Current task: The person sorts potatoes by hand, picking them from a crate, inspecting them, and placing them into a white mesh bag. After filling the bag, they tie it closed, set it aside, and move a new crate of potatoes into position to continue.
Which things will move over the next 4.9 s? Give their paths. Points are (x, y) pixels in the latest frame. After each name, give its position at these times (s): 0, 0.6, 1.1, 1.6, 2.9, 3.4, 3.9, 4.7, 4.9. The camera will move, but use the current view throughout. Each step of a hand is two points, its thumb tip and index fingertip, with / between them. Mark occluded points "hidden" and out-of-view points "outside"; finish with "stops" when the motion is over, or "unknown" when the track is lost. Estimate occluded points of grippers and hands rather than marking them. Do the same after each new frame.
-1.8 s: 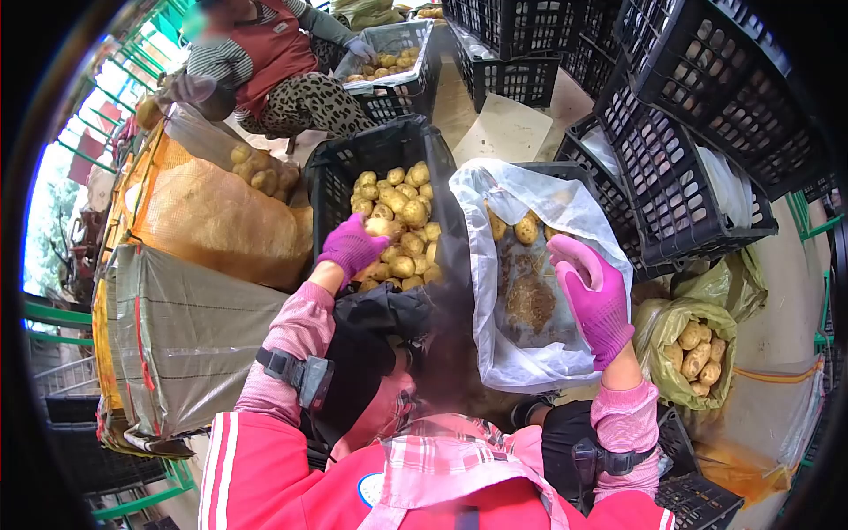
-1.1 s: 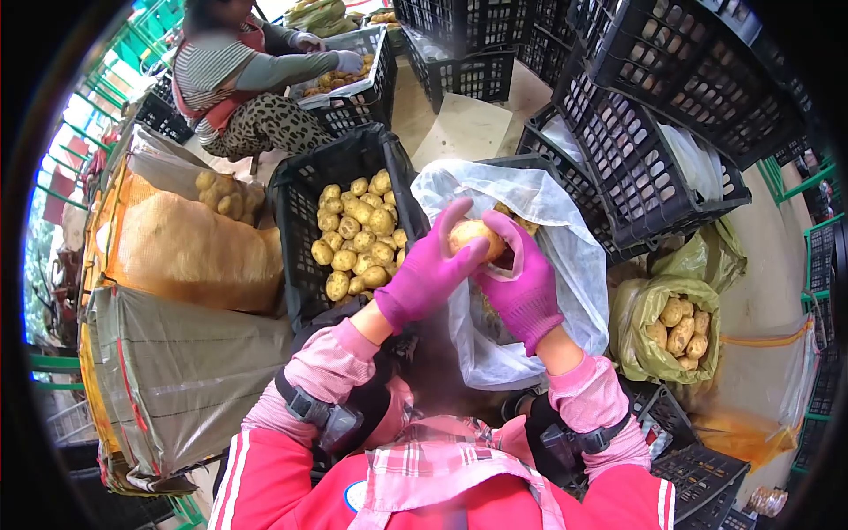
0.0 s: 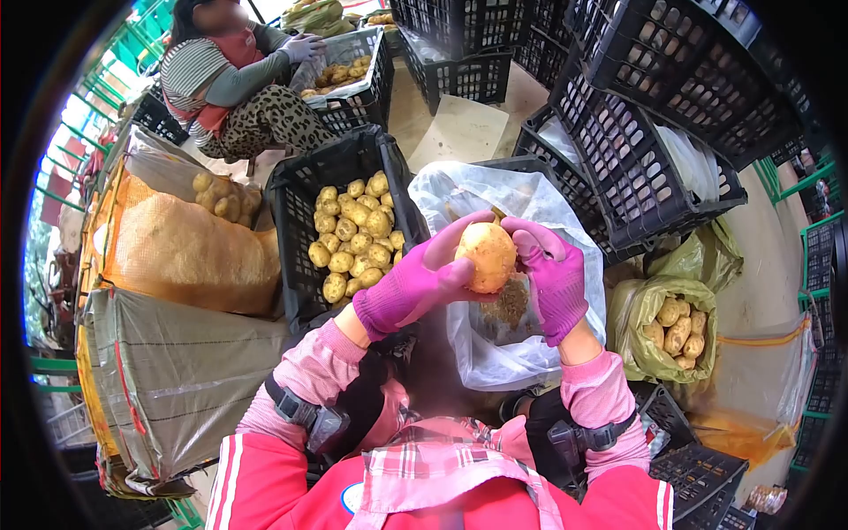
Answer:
round yellow potato: (485, 256) (414, 228) hidden hidden hidden hidden hidden hidden hidden
large oblong spotted potato: hidden hidden hidden hidden (490, 236) (502, 244) (513, 242) (507, 242) (504, 243)
left hand: (474, 254)/(491, 218) (401, 226)/(417, 214) (387, 243)/(382, 224) (461, 298)/(474, 264) (470, 272)/(460, 227) (486, 243)/(490, 219) (487, 220)/(490, 205) (482, 207)/(495, 193) (464, 199)/(477, 189)
right hand: (516, 235)/(507, 222) (510, 239)/(498, 236) (513, 255)/(505, 242) (477, 232)/(483, 220) (488, 239)/(491, 210) (486, 257)/(524, 201) (547, 224)/(537, 206) (556, 233)/(527, 216) (562, 235)/(527, 215)

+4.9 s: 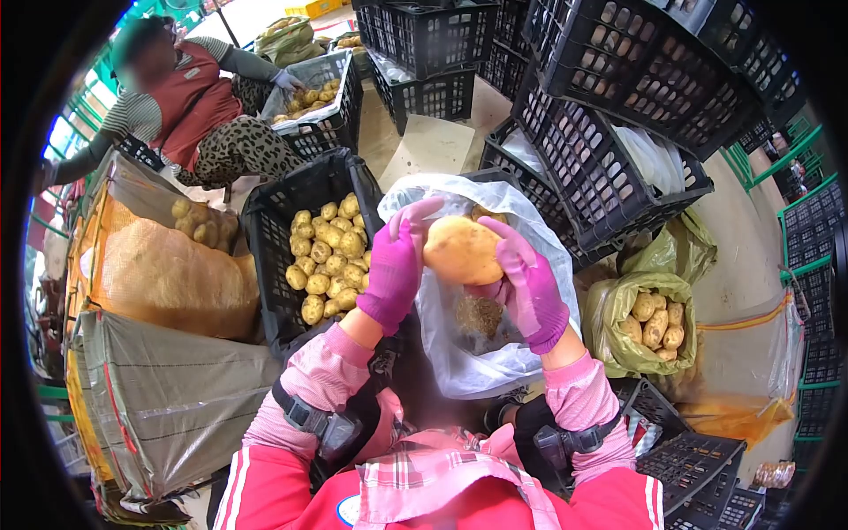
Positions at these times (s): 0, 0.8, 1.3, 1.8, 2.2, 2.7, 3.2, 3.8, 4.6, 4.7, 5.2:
large oblong spotted potato: (462, 250) (450, 248) (452, 264) (325, 270) hidden hidden hidden hidden hidden hidden hidden
large oval potato: hidden hidden hidden hidden hidden hidden hidden hidden (471, 223) (464, 238) (418, 284)
long yellow potato: hidden hidden hidden hidden hidden hidden hidden hidden (435, 239) (431, 259) (483, 262)
left hand: (422, 213)/(435, 203) (425, 220)/(451, 213) (435, 238)/(441, 224) (323, 278)/(306, 262) (330, 226)/(330, 223) (421, 318)/(428, 282) (403, 272)/(408, 236) (426, 298)/(432, 260) (437, 245)/(410, 209) (429, 234)/(412, 206) (388, 263)/(419, 246)
right hand: (514, 237)/(483, 223) (480, 256)/(476, 225) (476, 245)/(467, 235) (470, 265)/(463, 249) (478, 265)/(471, 249) (434, 240)/(443, 235) (418, 233)/(428, 236) (426, 237)/(420, 243) (496, 205)/(455, 213) (490, 227)/(449, 225) (495, 282)/(477, 248)

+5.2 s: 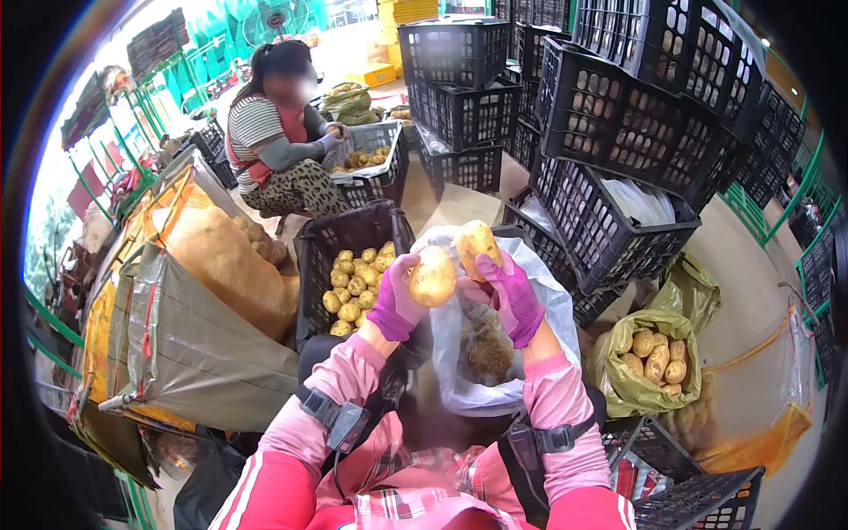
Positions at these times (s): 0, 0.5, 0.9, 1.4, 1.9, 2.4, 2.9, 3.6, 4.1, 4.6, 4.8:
large oval potato: (432, 276) (458, 317) (423, 314) (383, 322) (439, 288) (443, 288) (440, 289) hidden hidden hidden hidden
long yellow potato: (477, 249) (481, 270) (442, 266) hidden hidden hidden hidden hidden hidden hidden hidden
left hand: (412, 254)/(436, 249) (457, 291)/(470, 272) (425, 267)/(448, 272) (365, 295)/(388, 302) (425, 269)/(434, 264) (428, 271)/(450, 278) (444, 308)/(426, 261) (362, 253)/(365, 245) (396, 234)/(407, 230) (400, 237)/(406, 242) (404, 237)/(412, 241)
right hand: (482, 255)/(476, 246) (481, 288)/(495, 249) (455, 265)/(463, 249) (448, 281)/(449, 266) (432, 298)/(448, 278) (451, 298)/(461, 267) (473, 276)/(469, 268) (470, 272)/(467, 260) (467, 298)/(476, 294) (452, 291)/(466, 286) (459, 294)/(474, 286)

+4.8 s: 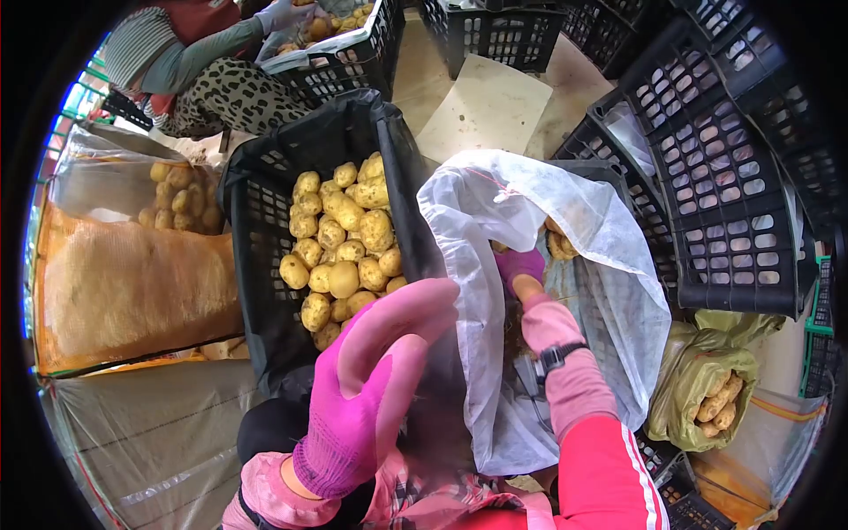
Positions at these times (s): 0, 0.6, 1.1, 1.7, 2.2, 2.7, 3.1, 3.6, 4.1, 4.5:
oval yellow potato: hidden hidden hidden hidden (528, 375) (509, 505) (347, 261) hidden hidden hidden
round blemished potato: hidden hidden hidden hidden (568, 384) (612, 492) (612, 486) (576, 445) (518, 457) hidden
left hand: (419, 335)/(437, 292) (451, 373)/(470, 321) (448, 381)/(466, 327) (508, 444)/(520, 384) (484, 417)/(485, 356) outside/(526, 427) (347, 271)/(332, 242) (541, 436)/(565, 414) (505, 495)/(536, 391) (378, 370)/(356, 316)
right hand: (494, 248)/(517, 231) (504, 247)/(511, 219) (507, 270)/(521, 251) (503, 291)/(510, 281) (581, 385)/(541, 358) (655, 503)/(616, 448) (660, 496)/(627, 433) (578, 502)/(610, 402) (538, 488)/(570, 407) (580, 347)/(584, 321)

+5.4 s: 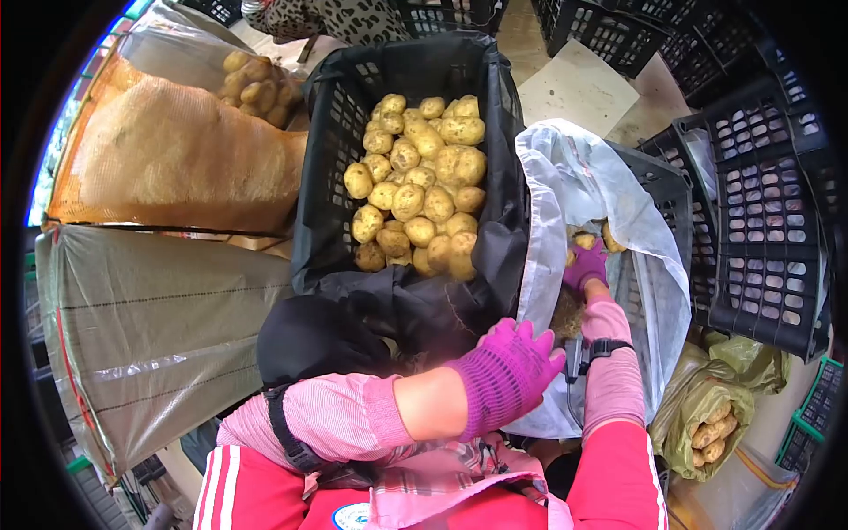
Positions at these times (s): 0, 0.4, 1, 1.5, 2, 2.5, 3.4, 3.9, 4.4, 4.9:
pair of yellow potatoes: (578, 248) (611, 275) hidden hidden hidden hidden hidden hidden hidden hidden
brownish yellow potato: hidden hidden hidden (611, 227) (598, 254) (463, 255) hidden hidden hidden hidden
oval speckled potato: hidden hidden hidden (625, 206) (625, 206) (620, 221) (606, 258) hidden hidden hidden
left hand: (530, 397)/(548, 355) (526, 440)/(547, 406) (514, 428)/(530, 400) (529, 386)/(551, 350) (531, 394)/(552, 358) (515, 419)/(531, 394) (515, 417)/(538, 389) (508, 426)/(540, 392) (525, 394)/(545, 365) (512, 392)/(530, 366)
right hand: (553, 267)/(570, 244) (671, 283)/(609, 245) (608, 224)/(613, 216) (600, 233)/(628, 223) (595, 255)/(594, 239) (565, 240)/(536, 213) (642, 258)/(606, 239) (582, 239)/(575, 243) (600, 208)/(622, 203) (585, 216)/(606, 204)

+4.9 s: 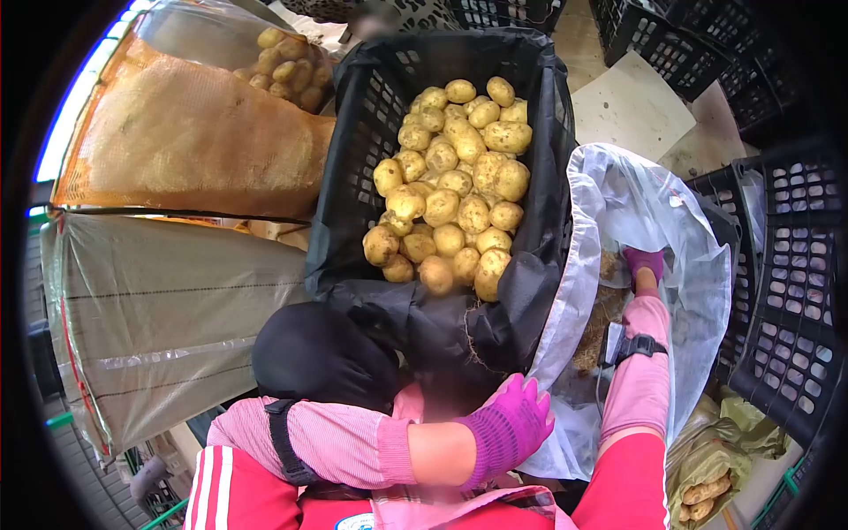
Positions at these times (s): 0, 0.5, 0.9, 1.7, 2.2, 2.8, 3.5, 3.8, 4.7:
white mesh liner bag: (629, 305) (629, 305) (629, 305) (629, 305) (629, 305) (609, 335) (586, 458) (581, 505) outside
small round potato: hidden (653, 332) (612, 487) (668, 483) (561, 320) hidden hidden hidden hidden
left hand: (515, 437)/(540, 413) (545, 462)/(586, 410) (606, 499)/(643, 442) (674, 495)/(701, 434) (570, 314)/(573, 273) (557, 334)/(543, 309) outside/(550, 529) unknown
right hand: (625, 246)/(648, 236) (673, 326)/(653, 307) (640, 491)/(639, 446) (639, 511)/(711, 448) (646, 484)/(669, 445) (652, 454)/(691, 440) outside outside unknown

